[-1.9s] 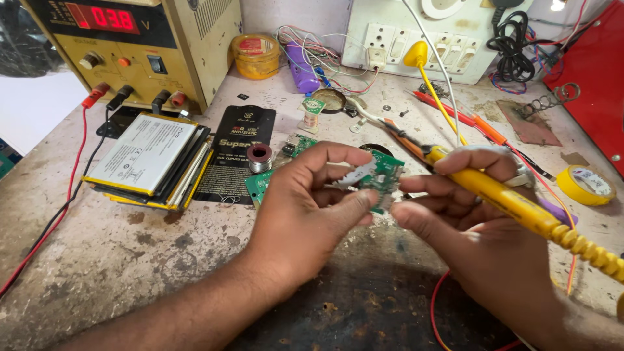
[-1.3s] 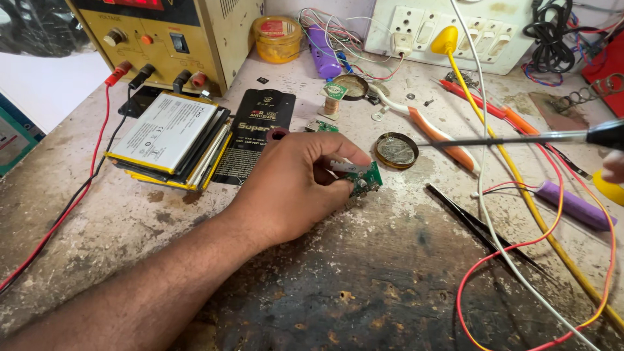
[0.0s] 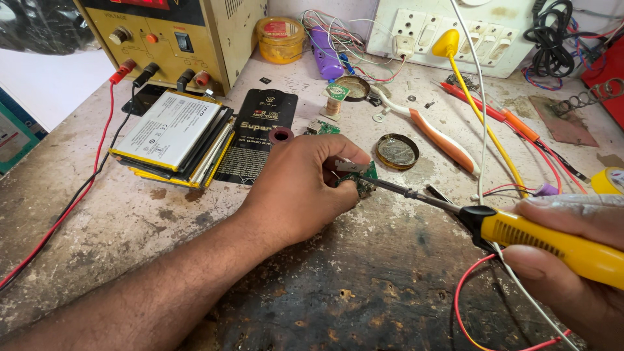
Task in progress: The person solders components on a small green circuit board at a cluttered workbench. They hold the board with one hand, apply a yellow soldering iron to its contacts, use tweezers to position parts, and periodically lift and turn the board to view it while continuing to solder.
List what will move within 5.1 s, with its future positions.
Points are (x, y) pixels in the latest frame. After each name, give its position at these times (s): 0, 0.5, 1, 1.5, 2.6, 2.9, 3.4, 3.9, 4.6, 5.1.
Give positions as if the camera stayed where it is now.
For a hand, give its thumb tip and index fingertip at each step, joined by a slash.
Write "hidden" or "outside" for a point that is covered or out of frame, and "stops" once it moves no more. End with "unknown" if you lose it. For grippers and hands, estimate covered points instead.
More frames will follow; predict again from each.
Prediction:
yellow soldering iron: (492, 226) (493, 227) (496, 233) (495, 231) (480, 250) (479, 254) (480, 248) (478, 251) (522, 231) (509, 237)
silver razor blade: (350, 167) (352, 167) (355, 166) (354, 166) (354, 166) (354, 167) (354, 167) (355, 171) (355, 176) (351, 181)
left hand: (350, 189)/(359, 163) (354, 192)/(360, 167) (356, 189)/(363, 165) (356, 189)/(364, 166) (355, 189)/(361, 164) (356, 189)/(362, 164) (356, 189)/(360, 165) (357, 189)/(361, 165) (356, 193)/(365, 171) (355, 196)/(364, 176)
right hand: (513, 252)/(532, 208) (503, 251)/(530, 212) (508, 247)/(541, 215) (523, 244)/(547, 216) (534, 246)/(520, 258) (526, 245)/(507, 258) (526, 244)/(508, 250) (519, 244)/(499, 255) (552, 220)/(545, 204) (528, 231)/(529, 215)

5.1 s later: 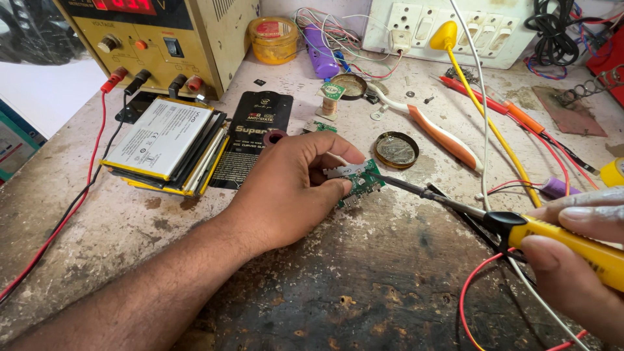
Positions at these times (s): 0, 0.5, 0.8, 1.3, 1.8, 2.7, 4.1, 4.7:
yellow soldering iron: (522, 232) (515, 232) (517, 232) (516, 231) (515, 232) (521, 229) (491, 228) (479, 225)
green circuit board with USB ports: (363, 180) (361, 181) (363, 182) (361, 182) (361, 182) (358, 181) (355, 163) (352, 162)
silver razor blade: (344, 172) (344, 172) (345, 172) (344, 172) (346, 172) (342, 171) (338, 161) (337, 159)
left hand: (349, 189)/(358, 166) (349, 189)/(357, 166) (348, 189)/(357, 167) (346, 187)/(356, 166) (346, 188)/(356, 166) (343, 186)/(353, 166) (340, 174)/(338, 154) (339, 172)/(337, 154)
right hand: (543, 225)/(543, 208) (535, 231)/(539, 215) (538, 237)/(545, 219) (539, 240)/(550, 224) (535, 242)/(551, 228) (529, 245)/(549, 228) (490, 244)/(516, 212) (480, 246)/(507, 212)

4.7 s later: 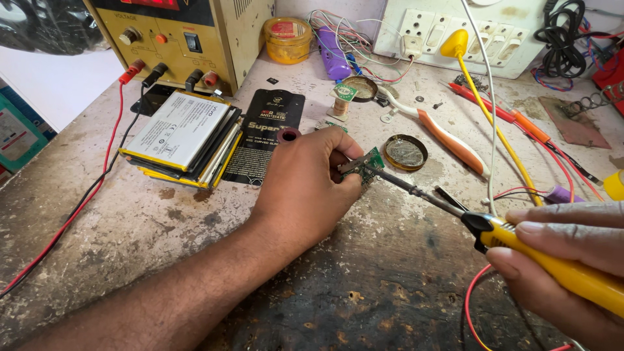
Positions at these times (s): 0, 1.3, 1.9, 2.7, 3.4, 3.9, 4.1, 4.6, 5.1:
yellow soldering iron: (495, 234) (482, 233) (477, 243) (472, 252) (463, 256) (472, 252) (475, 251) (470, 256) (448, 271)
right hand: (496, 255)/(524, 222) (484, 254)/(509, 226) (474, 269)/(497, 251) (461, 279)/(499, 263) (451, 282)/(478, 265) (471, 282)/(499, 256) (475, 286)/(508, 255) (456, 283)/(493, 266) (443, 299)/(447, 289)

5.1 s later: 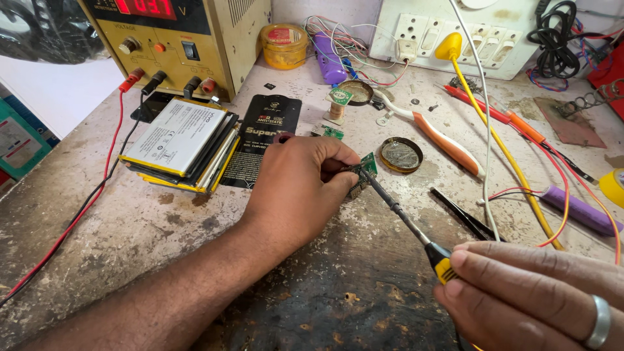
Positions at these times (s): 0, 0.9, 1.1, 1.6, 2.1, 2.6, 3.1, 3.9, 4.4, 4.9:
yellow soldering iron: (446, 268) (443, 272) (441, 274) (443, 274) (443, 267) (548, 192) (499, 169) (502, 165) (503, 163) (482, 163)
green circuit board with USB ports: (363, 173) (364, 176) (363, 177) (364, 176) (361, 178) (367, 191) (361, 210) (357, 222) stops
left hand: (352, 177)/(352, 165) (352, 173)/(355, 164) (352, 174)/(355, 164) (355, 175)/(360, 165) (348, 171)/(349, 160) (352, 184)/(349, 176) (344, 189)/(349, 174) (342, 220)/(340, 209) (340, 221)/(344, 213) (338, 218)/(344, 214)
right hand: (441, 296)/(445, 286) (443, 300)/(444, 292) (446, 305)/(444, 294) (445, 307)/(443, 296) (436, 306)/(454, 284) (541, 225)/(567, 204) (481, 205)/(481, 180) unknown

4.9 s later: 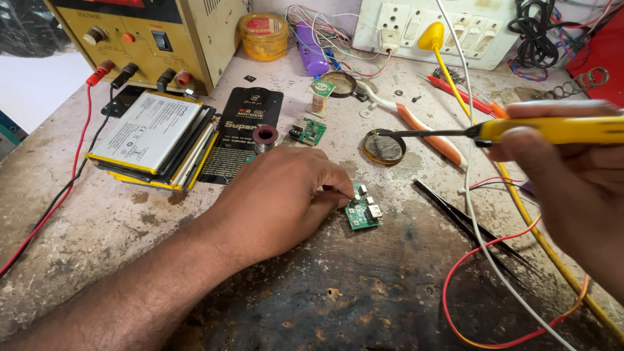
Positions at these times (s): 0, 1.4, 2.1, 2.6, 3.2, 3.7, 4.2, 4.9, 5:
yellow soldering iron: (495, 132) (559, 172) (553, 147) (555, 153) (556, 138) (555, 142) (562, 148) (547, 136) (533, 129)
silver razor blade: hidden hidden (328, 208) (328, 208) (328, 208) (328, 208) (328, 208) (328, 196) (330, 194)
left hand: (337, 203)/(344, 199) (325, 210)/(344, 200) (340, 166)/(335, 165) (331, 163)/(333, 157) (340, 166)/(338, 166) (348, 162)/(347, 163) (336, 173)/(331, 166) (322, 202)/(310, 191) (319, 200)/(311, 195)
right hand: (521, 138)/(521, 120) (588, 157)/(568, 159) (608, 128)/(581, 124) (594, 145)/(584, 132) (617, 130)/(594, 118) (609, 139)/(594, 139) (615, 140)/(588, 148) (579, 143)/(567, 131) (532, 155)/(531, 136)

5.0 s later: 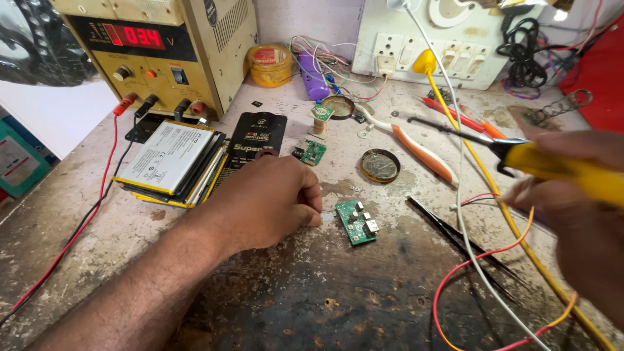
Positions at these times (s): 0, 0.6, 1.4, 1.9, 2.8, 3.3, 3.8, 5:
yellow soldering iron: (522, 157) (378, 172) (539, 132) (522, 139) (531, 144) (524, 138) (525, 137) (529, 134)
green circuit board with USB ports: (357, 222) (362, 223) (420, 184) stops
silver razor blade: (329, 213) (340, 205) (390, 187) (392, 192) (394, 197) (393, 196) (395, 197) (398, 198)
left hand: (320, 218)/(312, 213) (332, 207)/(333, 197) (380, 208)/(386, 181) (378, 206)/(384, 197) (381, 211)/(386, 198) (380, 205)/(383, 198) (384, 206)/(385, 199) (386, 209)/(386, 208)
right hand: (521, 182)/(521, 164) (374, 256)/(369, 213) (417, 239)/(503, 173) (411, 239)/(488, 183) (412, 246)/(489, 188) (414, 245)/(491, 184) (417, 244)/(493, 180) (419, 246)/(497, 179)

